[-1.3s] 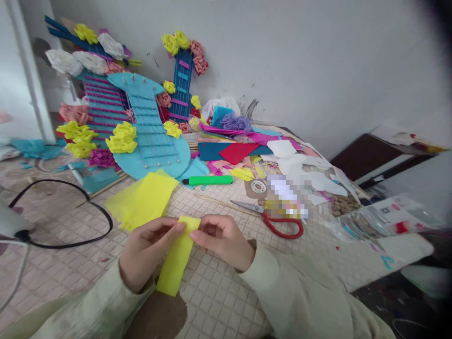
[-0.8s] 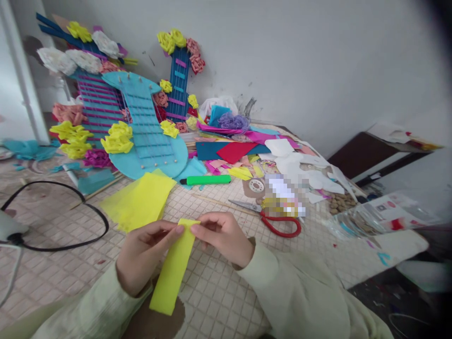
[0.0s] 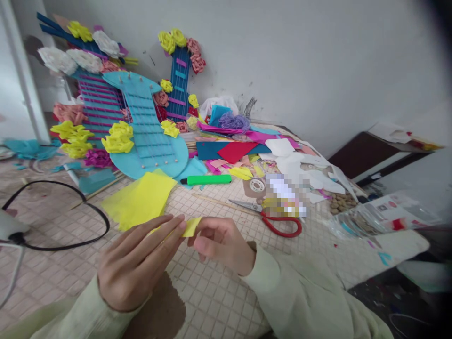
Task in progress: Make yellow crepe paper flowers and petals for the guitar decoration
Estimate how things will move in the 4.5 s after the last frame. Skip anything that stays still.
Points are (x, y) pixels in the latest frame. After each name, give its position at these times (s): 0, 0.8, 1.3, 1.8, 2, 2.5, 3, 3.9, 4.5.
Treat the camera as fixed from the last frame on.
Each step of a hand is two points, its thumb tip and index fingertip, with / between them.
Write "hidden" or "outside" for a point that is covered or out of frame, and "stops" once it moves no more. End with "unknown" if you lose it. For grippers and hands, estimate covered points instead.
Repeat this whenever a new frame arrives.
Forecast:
folded yellow crepe paper strip: (188, 228) (160, 225) (154, 233) (156, 226) (149, 223) (134, 210) (110, 151) (148, 160) (152, 161)
scissors with red and yellow handles: (270, 214) (270, 214) (270, 214) (270, 214) (270, 214) (264, 212) (252, 210) (213, 205) (212, 206)
left hand: (171, 240)/(186, 229) (180, 231)/(192, 217) (184, 221)/(191, 210) (191, 221)/(187, 216) (188, 218)/(182, 215) (183, 203)/(181, 198) (183, 147)/(181, 141) (197, 159)/(195, 152) (202, 164)/(197, 155)
right hand: (191, 245)/(187, 242) (202, 218)/(200, 228) (195, 223)/(192, 230) (194, 221)/(190, 227) (222, 214)/(217, 217) (274, 219)/(266, 205) unknown

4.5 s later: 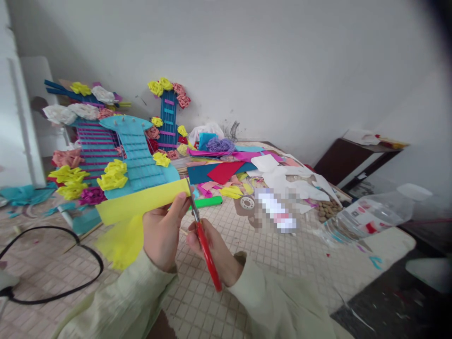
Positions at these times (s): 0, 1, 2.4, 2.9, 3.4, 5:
folded yellow crepe paper strip: (144, 201) (146, 202) (147, 202) (147, 201) (151, 194) (145, 204)
left hand: (188, 196)/(185, 188) (187, 194)/(185, 188) (185, 193)/(184, 185) (186, 193)/(184, 185) (187, 195)/(185, 196) (171, 190)/(178, 185)
right hand: (185, 234)/(190, 234) (185, 232)/(193, 237) (186, 230)/(198, 239) (187, 230)/(199, 241) unknown

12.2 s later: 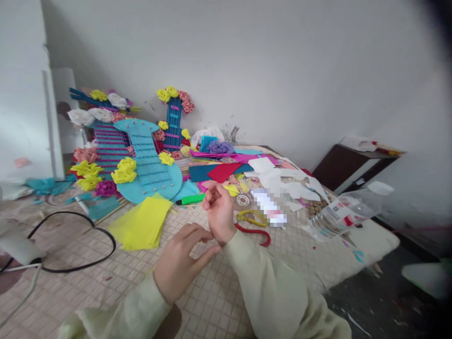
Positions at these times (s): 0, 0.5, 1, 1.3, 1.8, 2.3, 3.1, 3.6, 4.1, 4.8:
left hand: (216, 247)/(212, 244) (155, 241)/(155, 239) (130, 251)/(130, 240) (185, 227)/(189, 223) (190, 230)/(188, 242) (191, 229)/(190, 240) (188, 228)/(187, 244) (189, 230)/(187, 242) (186, 225)/(185, 234) (172, 210)/(174, 215)
right hand: (218, 185)/(212, 189) (232, 186)/(219, 183) (241, 186)/(213, 181) (237, 191)/(201, 190) (233, 195)/(195, 194) (231, 193)/(194, 195) (233, 193)/(193, 194) (233, 194)/(192, 196) (226, 195)/(188, 199) (221, 196)/(178, 219)

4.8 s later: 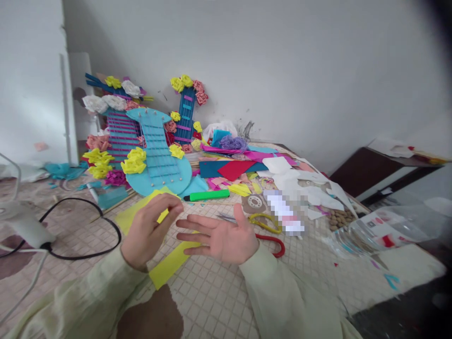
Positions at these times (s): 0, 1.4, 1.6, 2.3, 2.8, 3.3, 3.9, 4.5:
folded yellow crepe paper strip: (174, 261) (174, 261) (174, 261) (175, 247) (169, 267) (174, 273) (192, 283) (192, 283)
left hand: (180, 207)/(182, 213) (79, 203)/(67, 209) (79, 203)/(80, 205) (173, 209)/(177, 208) (179, 231)/(187, 231) (175, 231)/(179, 226) (169, 223)/(190, 219) (165, 223)/(188, 221)
right hand: (234, 197)/(186, 219) (206, 217)/(204, 210) (201, 225)/(197, 216) (192, 234)/(189, 224) (194, 240)/(191, 227) (199, 246)/(193, 231) (166, 249)/(170, 233) (239, 187)/(235, 194)

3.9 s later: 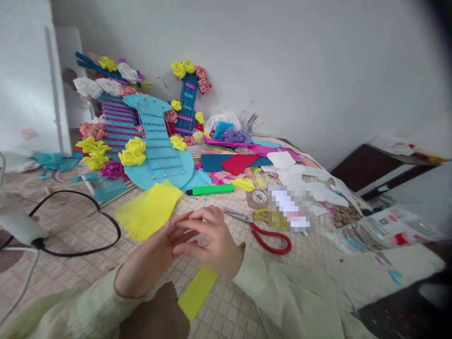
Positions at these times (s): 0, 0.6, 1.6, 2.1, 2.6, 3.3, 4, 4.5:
folded yellow crepe paper strip: (200, 287) (200, 287) (214, 284) (190, 252) (197, 268) (193, 255) stops
left hand: (173, 219)/(195, 214) (169, 219)/(193, 216) (194, 302)/(222, 265) (184, 244)/(183, 225) (191, 256)/(199, 238) (195, 251)/(202, 252) unknown
right hand: (171, 247)/(174, 229) (246, 181)/(241, 189) (221, 221)/(217, 218) (206, 227)/(203, 232) (209, 217)/(207, 218) (198, 243)/(186, 229) (202, 223)/(201, 231) (197, 242)/(200, 243)

